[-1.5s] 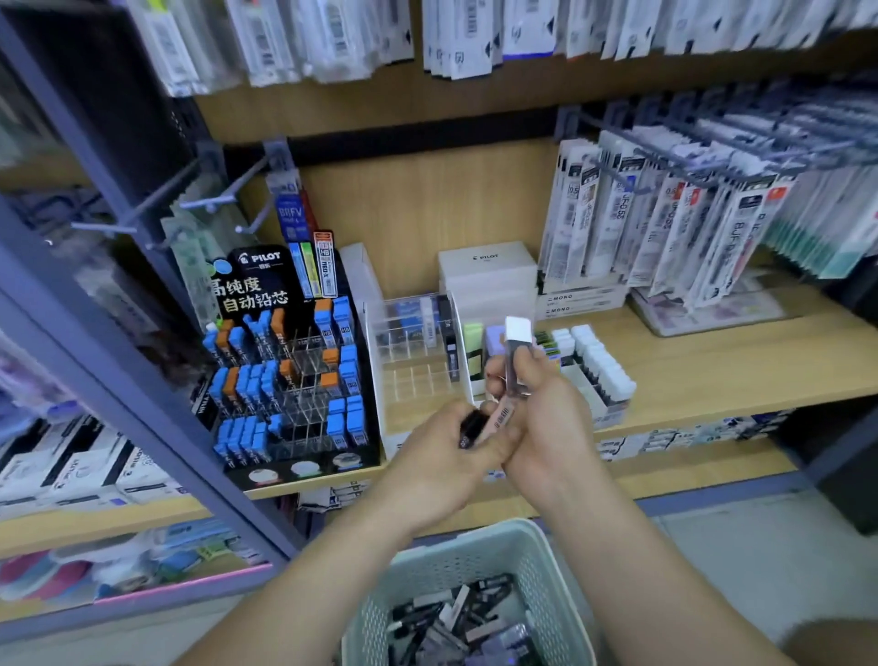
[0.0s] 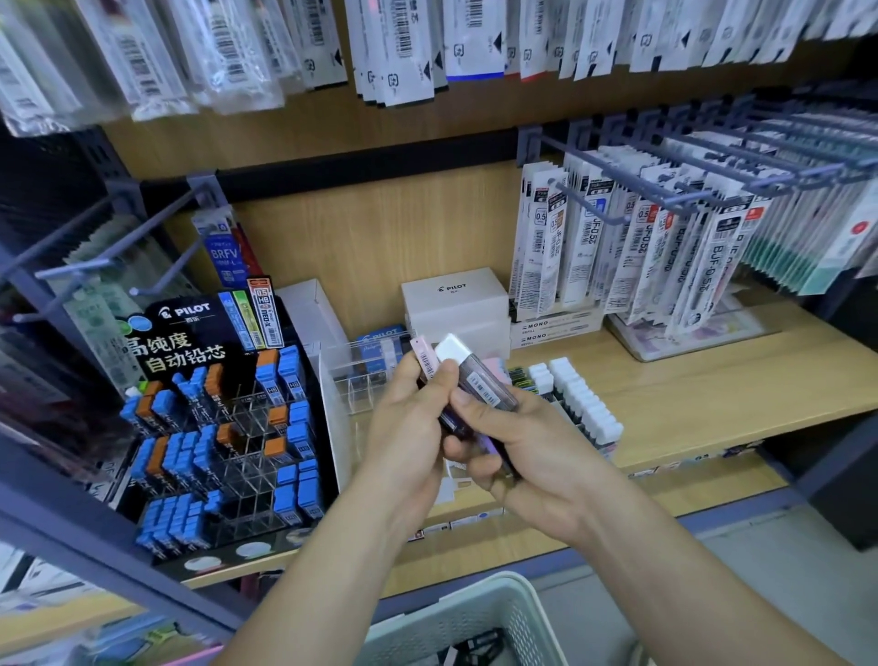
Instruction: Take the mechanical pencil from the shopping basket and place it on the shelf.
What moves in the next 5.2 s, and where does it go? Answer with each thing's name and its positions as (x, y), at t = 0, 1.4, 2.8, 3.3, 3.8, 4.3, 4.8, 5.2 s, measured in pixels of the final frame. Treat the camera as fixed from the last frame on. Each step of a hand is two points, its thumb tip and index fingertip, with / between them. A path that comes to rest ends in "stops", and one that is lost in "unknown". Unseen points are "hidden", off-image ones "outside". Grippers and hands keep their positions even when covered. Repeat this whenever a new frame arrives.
white-capped dark lead case: (475, 375) (534, 364) (550, 383) hidden hidden hidden hidden hidden
slim pink lead case: (428, 363) (646, 310) (615, 352) (586, 358) (453, 326) (395, 338) (365, 347) (370, 369)
slim black lead case: (450, 416) (651, 344) (623, 383) (602, 390) (560, 362) (513, 361) (476, 375) (462, 378)
purple lead case: (497, 450) (695, 406) (666, 445) (645, 441) (615, 404) (577, 411) (540, 416) (531, 419)
left hand: (457, 363)/(470, 356) (520, 344)/(526, 357) (556, 367)/(552, 365) (586, 354)/(588, 355) (457, 312)/(466, 323) (374, 330)/(394, 335) (347, 334)/(354, 328) (349, 352)/(363, 351)
right hand: (444, 400)/(437, 396) (644, 338)/(649, 337) (615, 368)/(614, 373) (592, 379)/(586, 381) (567, 364)/(550, 352) (525, 368)/(525, 364) (500, 374)/(490, 370) (489, 374)/(473, 371)

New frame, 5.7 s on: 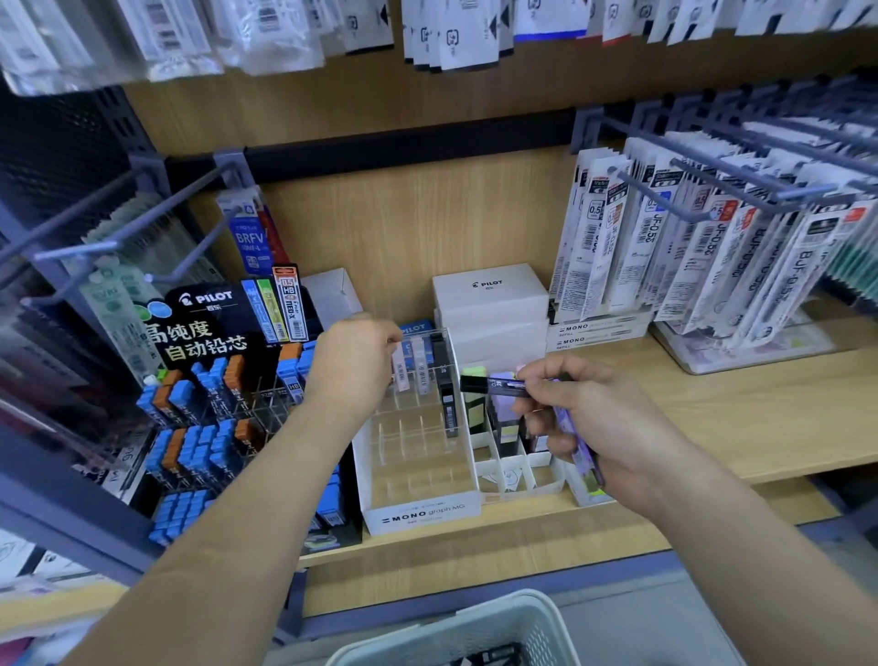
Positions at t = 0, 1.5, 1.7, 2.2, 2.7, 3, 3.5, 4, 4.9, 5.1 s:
slim black lead case: (494, 386) (444, 395) (443, 397) (449, 411) hidden hidden hidden hidden hidden hidden
slim black lead case: hidden (592, 398) (589, 401) (565, 401) (525, 410) (512, 378) (452, 386) (446, 411) (450, 419) (455, 436)
purple lead case: (578, 442) (585, 422) (580, 423) (569, 446) (581, 446) (580, 442) (577, 438) (587, 433) (510, 393) (512, 389)
left hand: (386, 335)/(396, 331) (444, 380)/(451, 366) (446, 396)/(450, 381) (455, 373)/(452, 378) (502, 384)/(501, 375) (503, 400)/(507, 356) (439, 371)/(445, 359) (449, 399)/(457, 383) (444, 390)/(466, 382) (460, 345)/(477, 359)
right hand: (528, 387)/(516, 380) (553, 363)/(522, 361) (552, 368)/(512, 363) (535, 348)/(492, 351) (512, 347)/(483, 374) (506, 378)/(498, 363) (530, 384)/(526, 361) (556, 391)/(541, 369) (532, 395)/(519, 378) (537, 393)/(533, 373)

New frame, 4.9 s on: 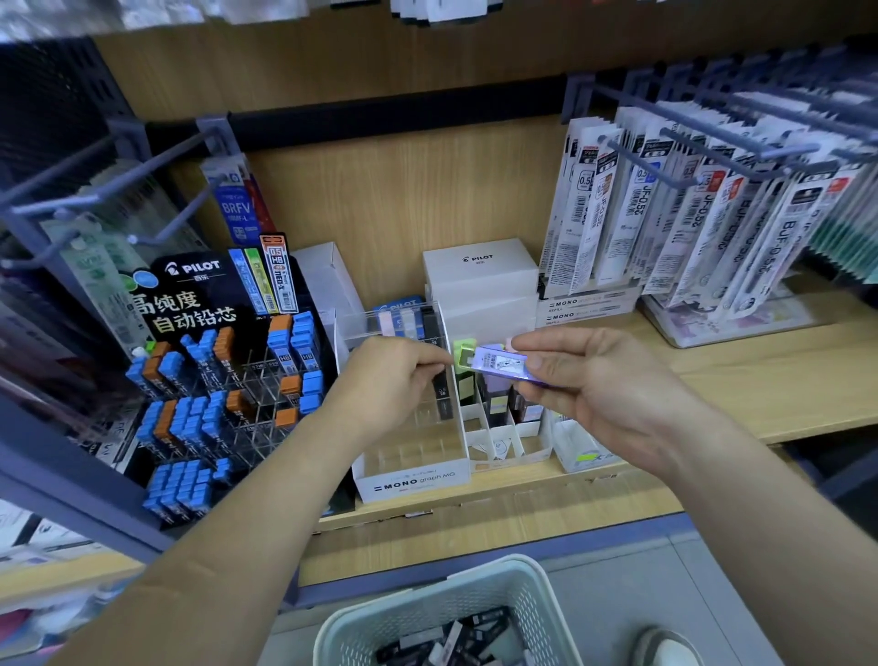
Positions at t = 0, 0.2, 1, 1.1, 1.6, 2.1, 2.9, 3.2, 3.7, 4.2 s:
purple lead case: (499, 361) (501, 357) (565, 379) (572, 387) (562, 403) stops
left hand: (434, 360)/(456, 353) (450, 314)/(467, 328) (556, 349)/(566, 337) (570, 355)/(578, 344) (572, 372)/(573, 375) (537, 410)/(554, 427) outside outside outside (423, 665)/outside
right hand: (521, 362)/(508, 346) (525, 360)/(522, 341) (656, 364)/(647, 359) (661, 378)/(652, 367) (645, 409)/(636, 403) (687, 379)/(664, 383) outside/(482, 621) outside/(464, 643) outside (457, 655)/(455, 659)

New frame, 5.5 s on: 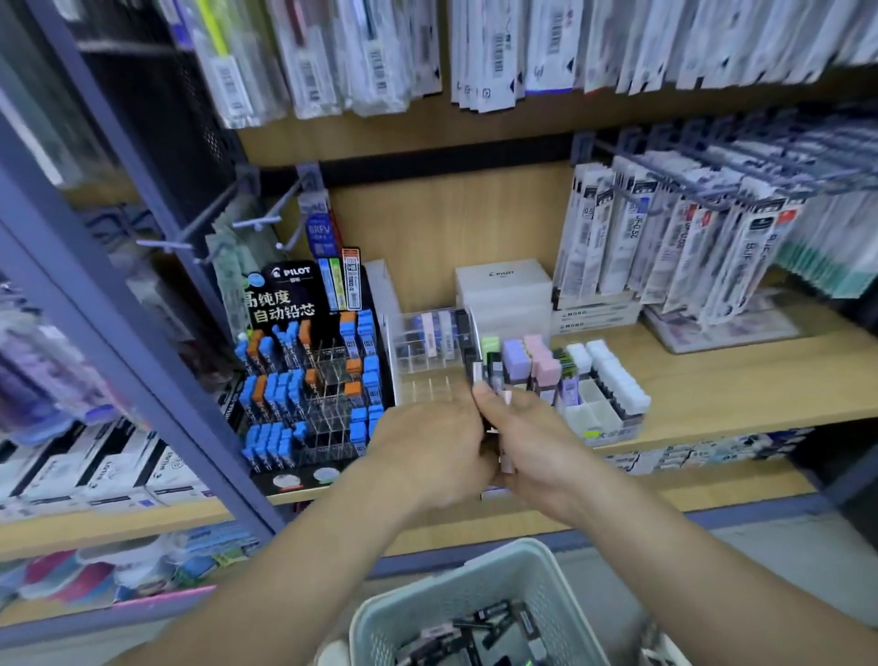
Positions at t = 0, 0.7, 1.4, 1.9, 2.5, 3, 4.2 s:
translucent grey lead case: hidden (483, 347) (493, 350) (473, 355) (446, 332) (450, 325) hidden
dark blue lead case: hidden hidden (507, 325) (506, 327) (540, 322) (526, 323) (444, 315)
slim black lead case: hidden hidden (529, 330) (527, 331) (565, 319) (569, 315) (592, 319)
slim pink lead case: hidden hidden hidden hidden (579, 326) (584, 328) (611, 326)
left hand: (493, 433)/(470, 386) (481, 337)/(479, 323) (475, 356)/(470, 354) (478, 342)/(481, 335) (443, 311)/(444, 304) (445, 297)/(446, 302) (444, 305)/(432, 290)
right hand: (469, 378)/(453, 405) (478, 328)/(467, 369) (500, 314)/(499, 342) (493, 325)/(490, 344) (533, 327)/(521, 334) (530, 324)/(532, 331) (566, 320)/(547, 330)

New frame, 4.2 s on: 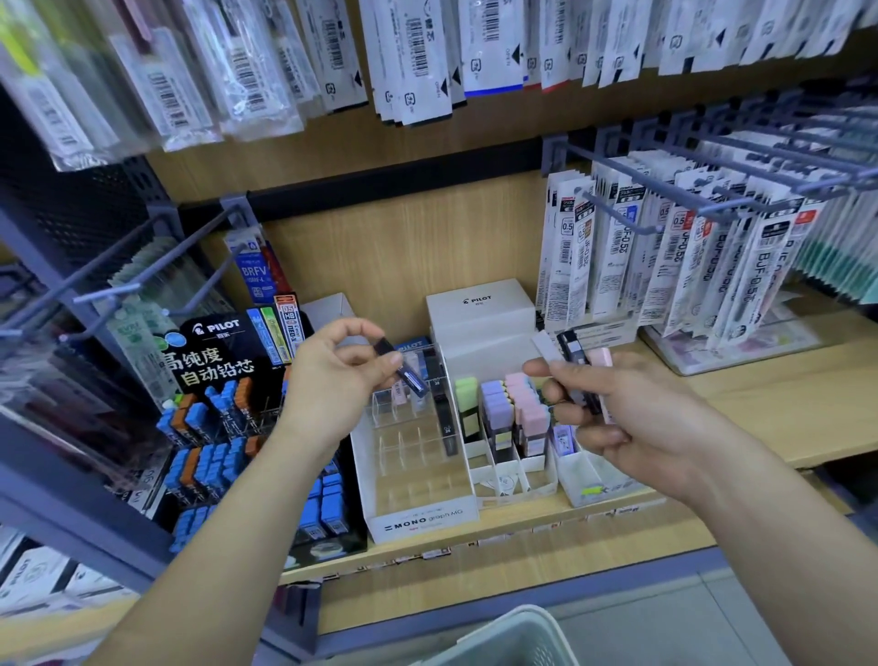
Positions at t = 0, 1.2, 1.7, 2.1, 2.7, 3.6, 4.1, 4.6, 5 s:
dark blue lead case: (401, 367) (424, 358) hidden hidden hidden hidden hidden hidden hidden
pale translucent lead case: (549, 352) (510, 383) (474, 377) (459, 367) (399, 363) (413, 381) stops
slim black lead case: (578, 365) (554, 388) (533, 390) (523, 393) (527, 393) (518, 398) (504, 397) (463, 365) (434, 420)
slim pink lead case: (602, 373) (572, 388) (549, 394) (538, 388) (542, 386) (547, 384) (542, 389) (547, 415) (556, 408)
left hand: (399, 355)/(383, 338) (419, 350)/(430, 340) (448, 348)/(461, 360) (429, 352)/(429, 338) (384, 339)/(392, 333) (415, 367)/(418, 354) (405, 367)/(409, 356) (449, 344)/(443, 340) (427, 406)/(436, 390)
right hand: (546, 368)/(525, 380) (515, 395)/(514, 403) (489, 391)/(505, 414) (484, 379)/(473, 401) (510, 384)/(486, 382) (501, 395)/(487, 391) (495, 393)/(485, 391) (501, 357)/(494, 383) (532, 379)/(508, 374)

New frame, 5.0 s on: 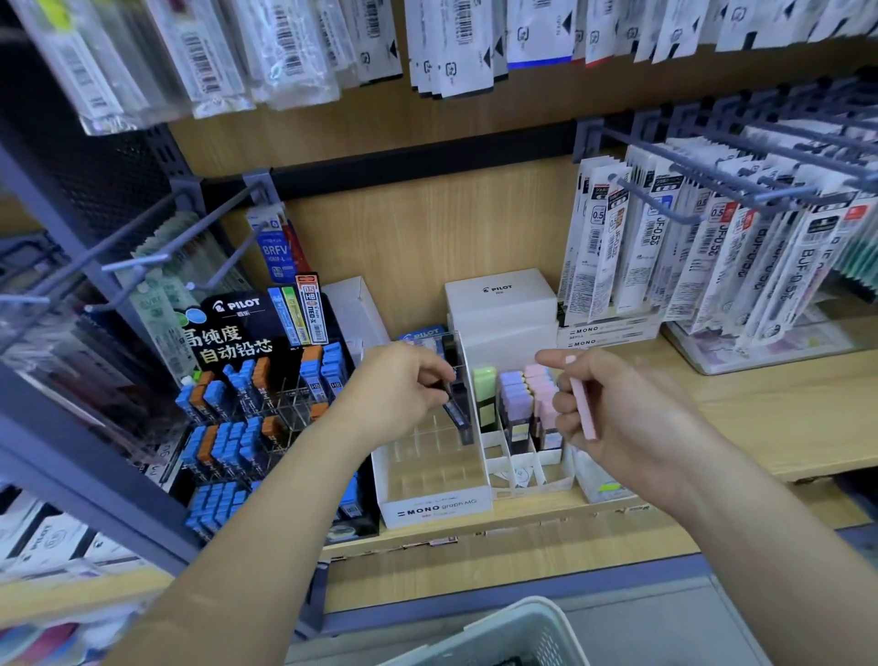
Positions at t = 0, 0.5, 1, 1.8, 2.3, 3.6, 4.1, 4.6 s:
slim black lead case: (453, 408) (467, 445) (471, 460) stops
slim pink lead case: (580, 401) (566, 392) (553, 400) (508, 391) (407, 359) (407, 384) hidden hidden
left hand: (446, 394)/(455, 378) (470, 436)/(472, 421) (474, 441)/(472, 439) (469, 377)/(480, 363) (402, 331)/(394, 328) (417, 596)/(420, 615) outside outside
right hand: (557, 370)/(532, 365) (537, 369)/(527, 357) (537, 390)/(518, 383) (507, 373)/(494, 389) (524, 394)/(507, 393) (569, 583)/(566, 602) outside outside

